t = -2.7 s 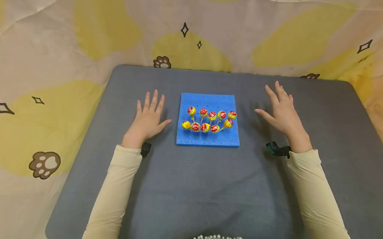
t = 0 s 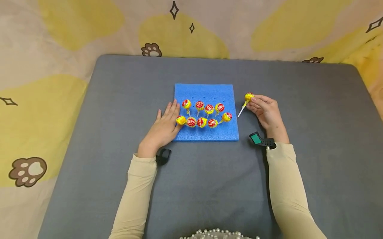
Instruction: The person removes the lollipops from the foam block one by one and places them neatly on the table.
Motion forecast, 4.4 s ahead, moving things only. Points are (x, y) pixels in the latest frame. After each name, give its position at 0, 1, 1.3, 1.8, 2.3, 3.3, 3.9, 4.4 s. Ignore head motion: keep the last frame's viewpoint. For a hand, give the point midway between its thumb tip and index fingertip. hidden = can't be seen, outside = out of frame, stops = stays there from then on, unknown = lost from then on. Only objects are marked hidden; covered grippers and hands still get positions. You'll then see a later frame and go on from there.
yellow and red wrapped lollipop: (248, 98) (240, 101) stops
right hand: (248, 98) (240, 98) (241, 99) (242, 99) (239, 100) (230, 115) (226, 117) (227, 116)

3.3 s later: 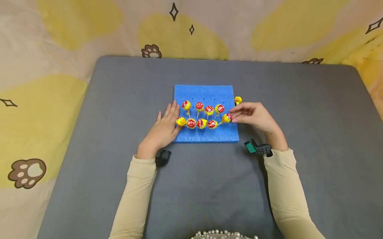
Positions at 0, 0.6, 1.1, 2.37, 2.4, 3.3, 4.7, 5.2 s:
yellow and red wrapped lollipop: (226, 118) (226, 118) (227, 117) (253, 103) (253, 103) (248, 102) stops
right hand: (230, 116) (226, 118) (226, 117) (253, 102) (253, 102) (247, 99) (250, 97) (244, 96)

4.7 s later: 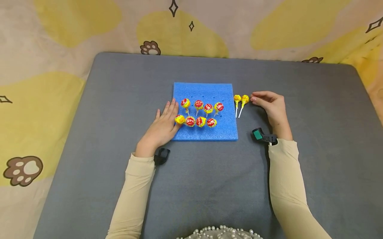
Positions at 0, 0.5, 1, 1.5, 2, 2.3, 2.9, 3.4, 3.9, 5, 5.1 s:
yellow and red wrapped lollipop: (219, 107) (219, 107) (219, 107) (219, 107) (219, 107) (220, 107) (221, 106) (239, 97) (257, 95) (254, 101) (254, 101)
right hand: (250, 95) (244, 95) (226, 102) (219, 107) (218, 108) (219, 107) (220, 106) (239, 96) (256, 93) (254, 99) (254, 99)

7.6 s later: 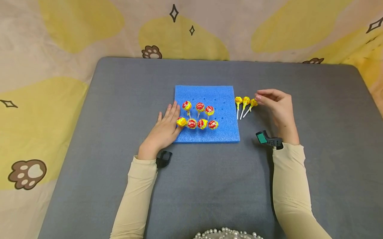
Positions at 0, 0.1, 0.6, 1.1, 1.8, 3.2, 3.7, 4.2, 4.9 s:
yellow and red wrapped lollipop: (210, 111) (210, 111) (210, 111) (210, 111) (211, 110) (250, 94) (266, 99) (265, 103) (261, 106)
right hand: (255, 94) (252, 95) (230, 102) (212, 110) (211, 110) (251, 92) (268, 98) (266, 101) (262, 103)

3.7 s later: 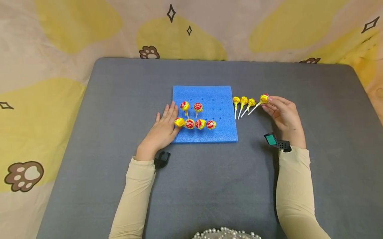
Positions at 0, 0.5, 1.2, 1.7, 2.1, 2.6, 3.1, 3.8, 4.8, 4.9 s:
yellow and red wrapped lollipop: (264, 99) (263, 103) (259, 105) stops
right hand: (265, 98) (264, 101) (259, 103) (260, 103) (265, 102) (256, 96) (228, 96) (200, 104) (197, 106) (198, 106)

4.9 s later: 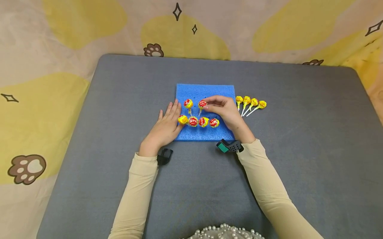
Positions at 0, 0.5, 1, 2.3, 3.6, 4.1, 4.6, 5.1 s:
yellow and red wrapped lollipop: (203, 105) (205, 104) (211, 100) (266, 105) (270, 109) stops
right hand: (201, 105) (203, 104) (213, 98) (268, 104) (273, 106) (275, 107) (277, 106) (271, 102)

